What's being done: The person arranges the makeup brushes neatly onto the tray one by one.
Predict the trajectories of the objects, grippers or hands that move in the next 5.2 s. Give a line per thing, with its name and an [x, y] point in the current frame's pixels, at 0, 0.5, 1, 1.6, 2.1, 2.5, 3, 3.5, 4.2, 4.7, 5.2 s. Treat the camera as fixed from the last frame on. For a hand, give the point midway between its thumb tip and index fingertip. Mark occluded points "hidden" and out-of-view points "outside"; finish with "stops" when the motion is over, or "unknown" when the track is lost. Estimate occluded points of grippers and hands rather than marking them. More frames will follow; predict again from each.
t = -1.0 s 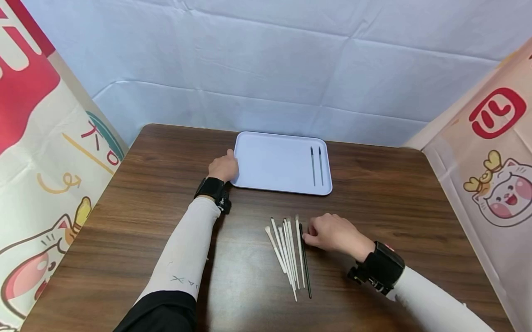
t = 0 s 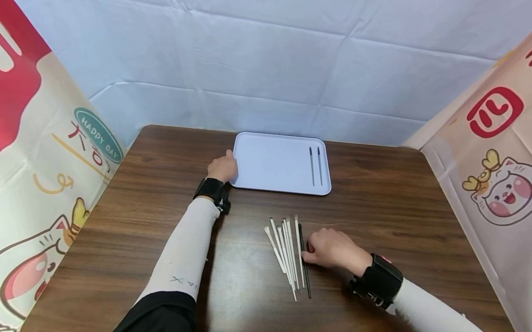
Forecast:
black makeup brush: [305, 261] [305, 261] [307, 256] [312, 252] [313, 249] [312, 245] [312, 243] [312, 239] [313, 238] [312, 236] [313, 229]
right hand: [318, 255] [316, 258] [317, 256] [323, 252] [324, 248] [324, 246] [323, 242] [323, 240] [323, 238] [324, 236] [323, 227]

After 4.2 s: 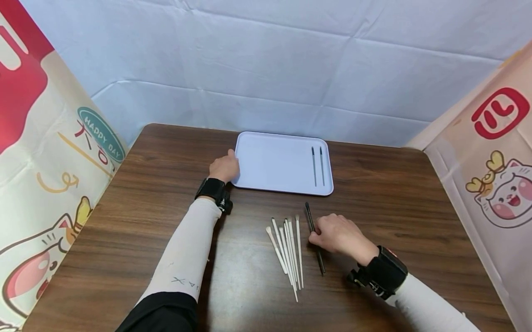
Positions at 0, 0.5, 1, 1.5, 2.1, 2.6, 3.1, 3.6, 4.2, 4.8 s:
black makeup brush: [315, 238] [315, 236] [316, 229] [315, 220] [314, 206] [311, 196] [311, 187] [309, 176] [308, 168] [309, 167]
right hand: [326, 239] [326, 236] [326, 228] [326, 218] [323, 204] [318, 194] [319, 183] [316, 173] [315, 168] [315, 166]

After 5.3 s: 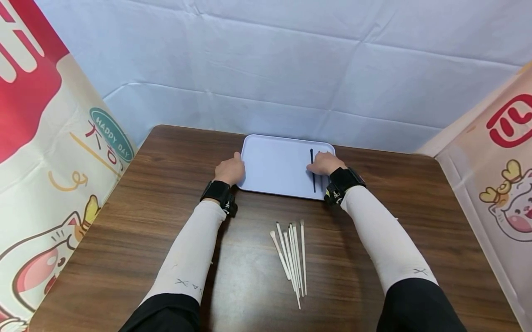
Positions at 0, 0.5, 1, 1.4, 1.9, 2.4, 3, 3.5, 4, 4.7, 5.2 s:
right hand: [320, 168] [321, 169] [322, 168] [324, 167] [325, 178] [324, 188] [323, 200] [322, 210] [320, 228] [316, 242] [314, 251]

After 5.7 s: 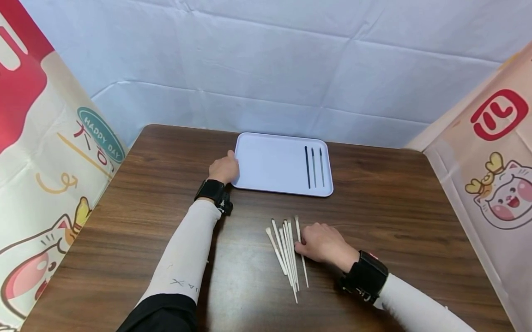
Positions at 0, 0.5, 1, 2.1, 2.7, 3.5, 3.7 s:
white makeup brush: [302, 251] [305, 247] [306, 241] [305, 220] [302, 201] [302, 182] [301, 177]
right hand: [310, 247] [314, 243] [314, 237] [313, 215] [310, 197] [312, 177] [311, 173]

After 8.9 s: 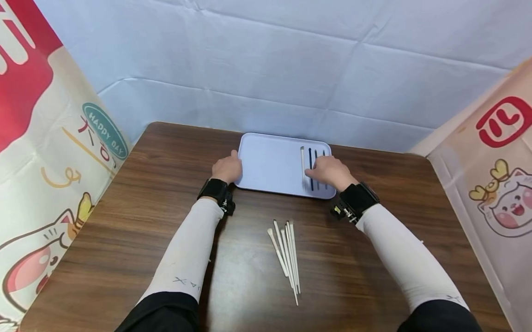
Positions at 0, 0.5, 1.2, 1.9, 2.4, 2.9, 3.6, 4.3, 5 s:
white makeup brush: [295, 257] [295, 257] [295, 257] [295, 257] [295, 257] [302, 255] [306, 241] [305, 226] [303, 213]
right hand: [319, 175] [319, 194] [314, 220] [308, 246] [307, 249] [310, 246] [315, 237] [316, 221] [313, 207]

